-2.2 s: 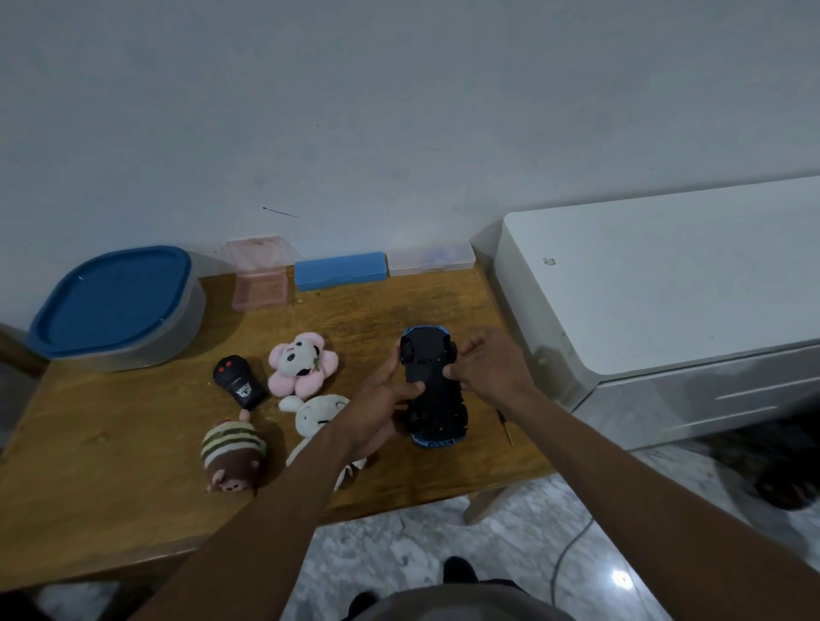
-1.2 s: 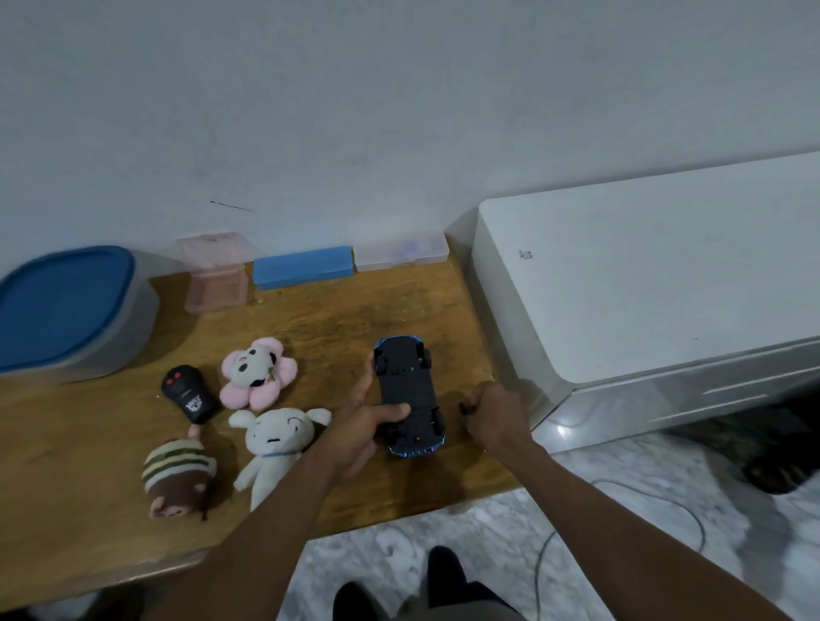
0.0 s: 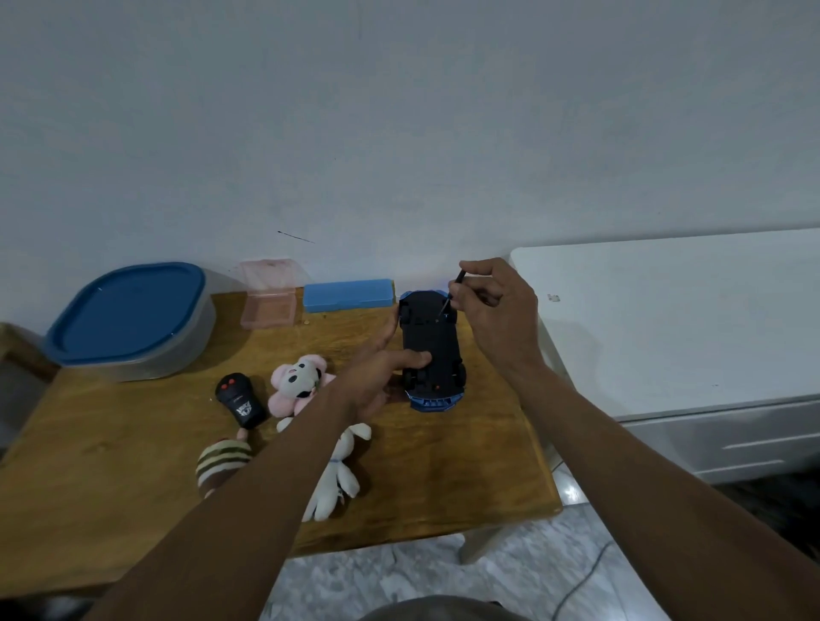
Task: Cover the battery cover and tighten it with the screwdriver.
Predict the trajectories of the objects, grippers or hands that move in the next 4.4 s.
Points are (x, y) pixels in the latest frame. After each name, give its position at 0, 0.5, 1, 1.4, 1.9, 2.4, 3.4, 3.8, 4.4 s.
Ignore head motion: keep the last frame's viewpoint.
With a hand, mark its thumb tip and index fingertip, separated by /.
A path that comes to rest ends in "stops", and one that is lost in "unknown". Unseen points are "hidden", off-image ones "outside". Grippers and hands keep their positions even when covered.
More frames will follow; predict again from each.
blue toy car: (430, 350) (430, 355) (432, 361) (432, 360) (435, 358) (433, 356) (429, 362) (435, 385) (442, 406)
small black screwdriver: (454, 289) (452, 294) (445, 297) (444, 293) (445, 289) (444, 289) (439, 293) (446, 316) (482, 339)
left hand: (430, 360)/(413, 305) (428, 364)/(413, 308) (429, 371)/(412, 315) (429, 369)/(413, 312) (431, 368)/(415, 309) (430, 367)/(412, 309) (427, 371)/(413, 315) (434, 395)/(422, 336) (443, 423)/(428, 379)
right hand: (457, 286)/(462, 270) (454, 291)/(457, 276) (448, 295)/(446, 284) (442, 292)/(443, 279) (445, 290)/(446, 276) (441, 289)/(445, 272) (436, 294)/(440, 277) (442, 320)/(447, 307) (475, 343)/(480, 331)

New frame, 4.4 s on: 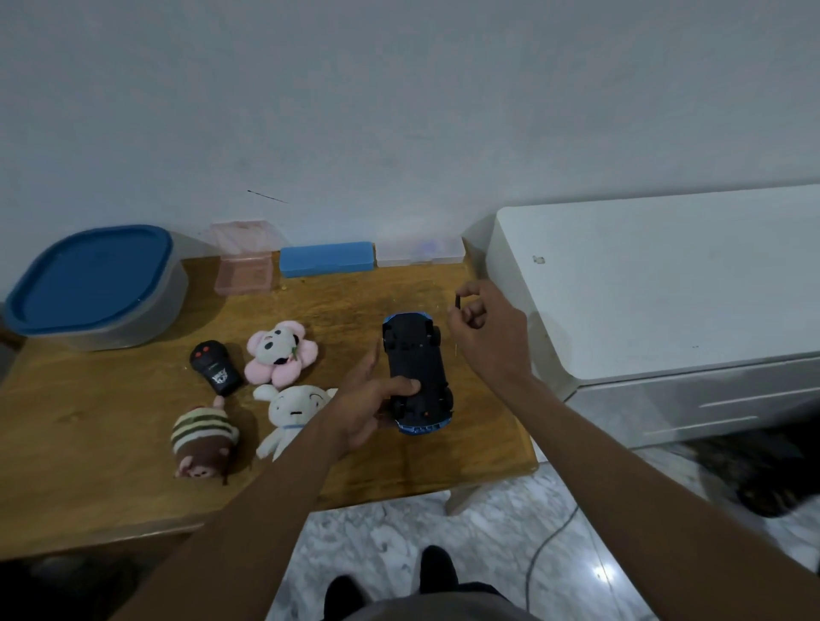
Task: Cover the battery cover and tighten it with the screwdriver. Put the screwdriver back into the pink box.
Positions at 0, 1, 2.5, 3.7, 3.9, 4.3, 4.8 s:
blue toy car: (416, 371) (394, 373) (391, 397) stops
small black screwdriver: (457, 302) (454, 304) (383, 260) (232, 270) (229, 273) (235, 281) hidden
small pink hinged box: (245, 268) (245, 268) (245, 268) (259, 273) (260, 274) (269, 286) (269, 291)
left hand: (420, 388)/(405, 344) (420, 377)/(378, 344) (301, 318)/(267, 296) (224, 279)/(224, 267) (224, 278)/(222, 264) (228, 277)/(218, 266) (220, 274)/(218, 267)
right hand: (452, 307)/(457, 294) (447, 308)/(451, 296) (382, 259)/(380, 245) (248, 271)/(245, 270) (252, 272)/(248, 270) (263, 239)/(270, 237) (255, 268)/(252, 256)

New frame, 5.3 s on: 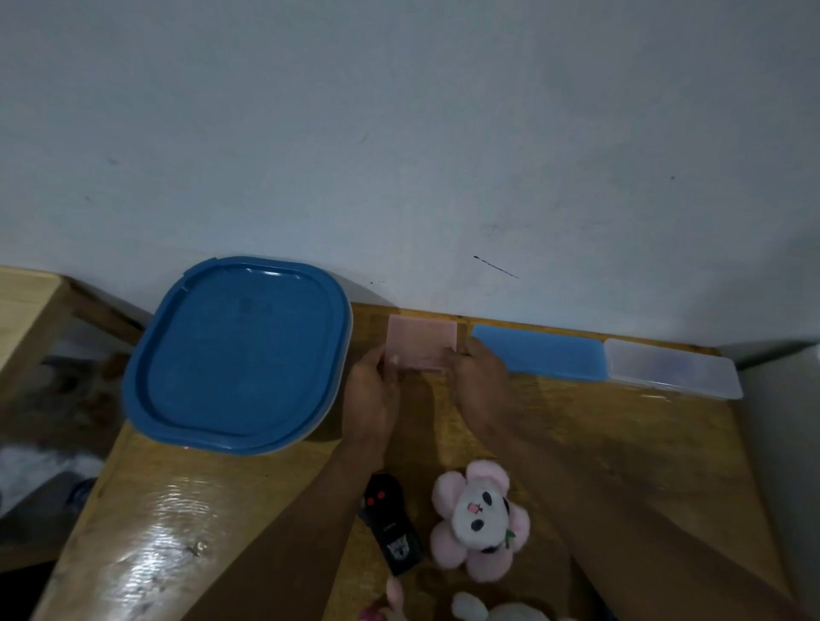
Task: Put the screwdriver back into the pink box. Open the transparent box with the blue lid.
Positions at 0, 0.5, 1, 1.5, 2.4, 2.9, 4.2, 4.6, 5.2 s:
small pink hinged box: (420, 343) (423, 337) (441, 333) stops
blue plastic lid: (238, 355) (238, 355) (238, 355) (314, 389) (279, 351) (278, 354) (210, 499) (204, 599) (216, 581)
left hand: (399, 346)/(403, 348) (389, 351)/(398, 362) (359, 435)/(351, 408) (225, 458)/(194, 417) (207, 370)/(161, 314) (202, 370)/(154, 311) (77, 604)/(15, 468) outside/(44, 560) outside/(72, 542)
right hand: (442, 351)/(433, 356) (447, 343)/(440, 344) (439, 415)/(438, 396) (387, 434)/(401, 416) (282, 371)/(326, 358) (278, 379)/(329, 362) (217, 568)/(286, 478) outside/(274, 569) outside/(286, 557)

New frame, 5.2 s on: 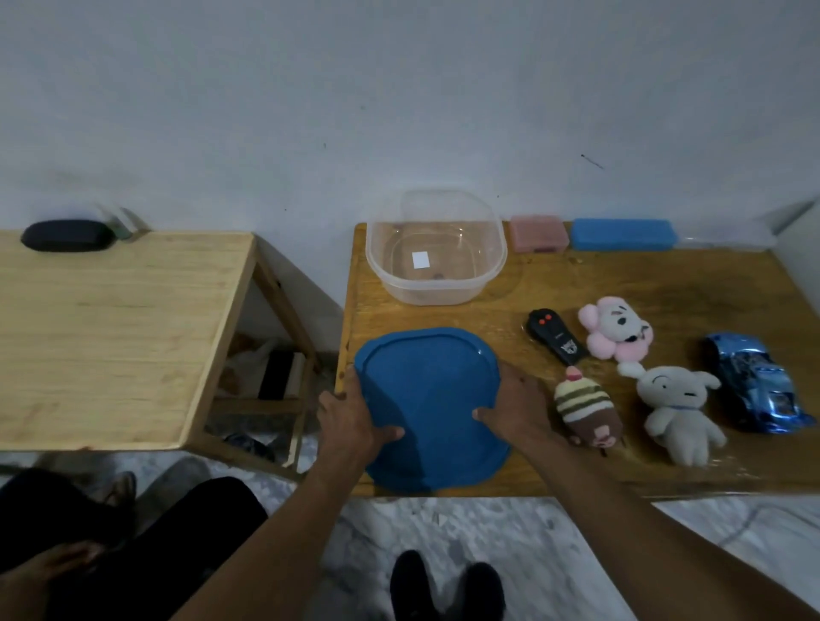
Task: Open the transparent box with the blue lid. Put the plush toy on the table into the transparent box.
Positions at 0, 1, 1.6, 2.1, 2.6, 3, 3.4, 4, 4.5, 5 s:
blue plastic lid: (429, 408) (423, 392) stops
black remote control: (555, 335) (543, 331) (544, 341) (491, 249) (411, 240) (419, 257) (411, 253) (409, 244) (408, 237) (408, 237)
pink flower plush toy: (616, 329) (600, 333) (589, 334) (555, 234) (452, 229) (449, 240) (444, 245) (452, 235) stops
brown striped plush toy: (587, 408) (587, 408) (587, 408) (587, 408) (587, 408) (587, 408) (587, 408) (587, 408) (587, 408) (561, 398)
left hand: (402, 428)/(349, 366) (601, 349)/(571, 299) (584, 361)/(574, 311) (536, 279)/(526, 211) (424, 264)/(421, 203) (420, 263)/(427, 222) (417, 264)/(420, 226) (440, 237)/(436, 206) (628, 363)/(604, 321) (624, 439)/(609, 381)
right hand: (468, 410)/(489, 368) (620, 332)/(614, 295) (613, 347)/(597, 305) (575, 240)/(566, 206) (465, 237)/(456, 198) (455, 247)/(449, 211) (449, 253)/(444, 221) (484, 223)/(482, 204) (657, 341)/(653, 313) (662, 431)/(658, 371)

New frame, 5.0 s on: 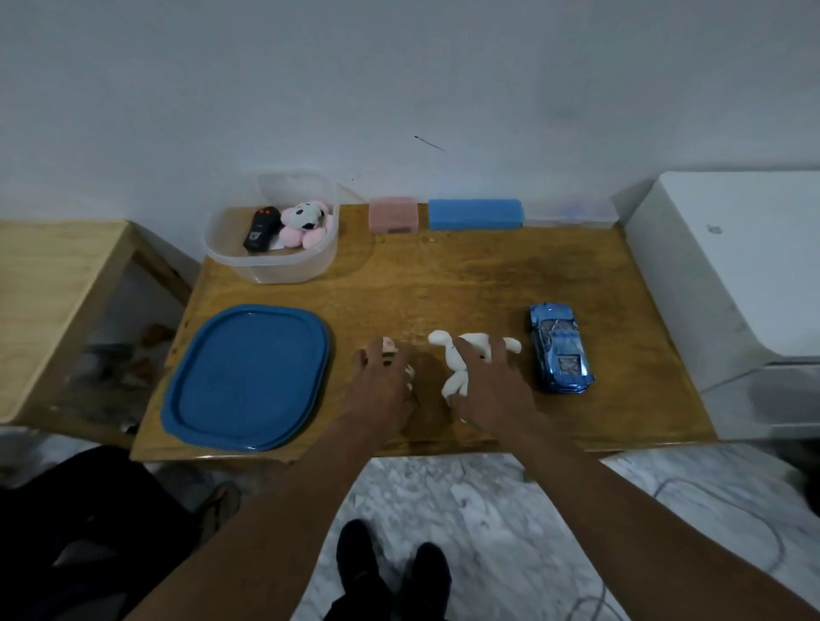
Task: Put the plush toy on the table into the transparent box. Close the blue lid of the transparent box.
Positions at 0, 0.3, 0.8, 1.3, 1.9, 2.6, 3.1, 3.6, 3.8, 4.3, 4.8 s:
blue plastic lid: (246, 376) (246, 376) (246, 376) (246, 376) (246, 376) (246, 376) (253, 378) (228, 350) (210, 299) (248, 220) (275, 220)
brown striped plush toy: (395, 369) (393, 367) (278, 257) (231, 203) (254, 238) (229, 235) (229, 235) (229, 235) hidden hidden hidden
white dog plush toy: (468, 365) (465, 373) (349, 254) (242, 183) (246, 212) (183, 220) (183, 220) (183, 220) (183, 220) hidden hidden
left hand: (414, 400)/(409, 347) (413, 397)/(409, 352) (299, 297)/(292, 239) (247, 231)/(246, 191) (246, 225)/(251, 214) (208, 319)/(211, 282) (179, 399)/(186, 351) (129, 363)/(136, 348) (97, 306)/(114, 278) (165, 230)/(154, 193) (209, 230)/(203, 204)
right hand: (449, 392)/(454, 336) (452, 395)/(455, 335) (342, 269)/(347, 208) (262, 211)/(266, 163) (280, 258)/(283, 211) (263, 304)/(280, 275) (306, 377)/(313, 359) (278, 360)/(300, 322) (270, 308)/(285, 291) (306, 223)/(297, 205) (319, 209)/(319, 191)

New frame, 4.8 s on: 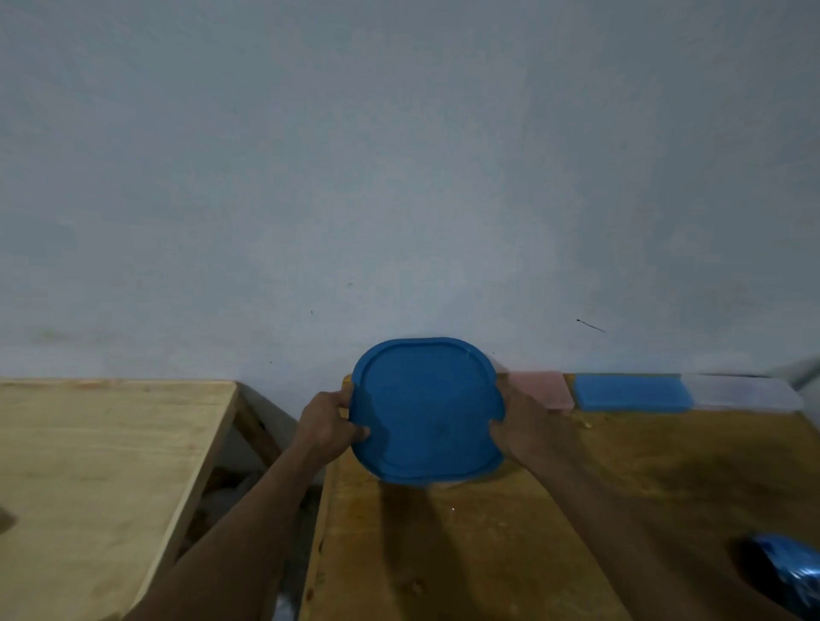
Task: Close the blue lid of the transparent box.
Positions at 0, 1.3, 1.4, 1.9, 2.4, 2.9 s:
left hand: (365, 432)/(349, 392) (380, 434)/(370, 361) (383, 434)/(376, 360) (385, 434)/(395, 364) (393, 456)/(395, 366) (391, 454)/(392, 369)
right hand: (499, 415)/(489, 387) (465, 428)/(478, 365) (459, 433)/(470, 365) (456, 435)/(459, 363) (455, 434)/(458, 364) (457, 454)/(460, 383)

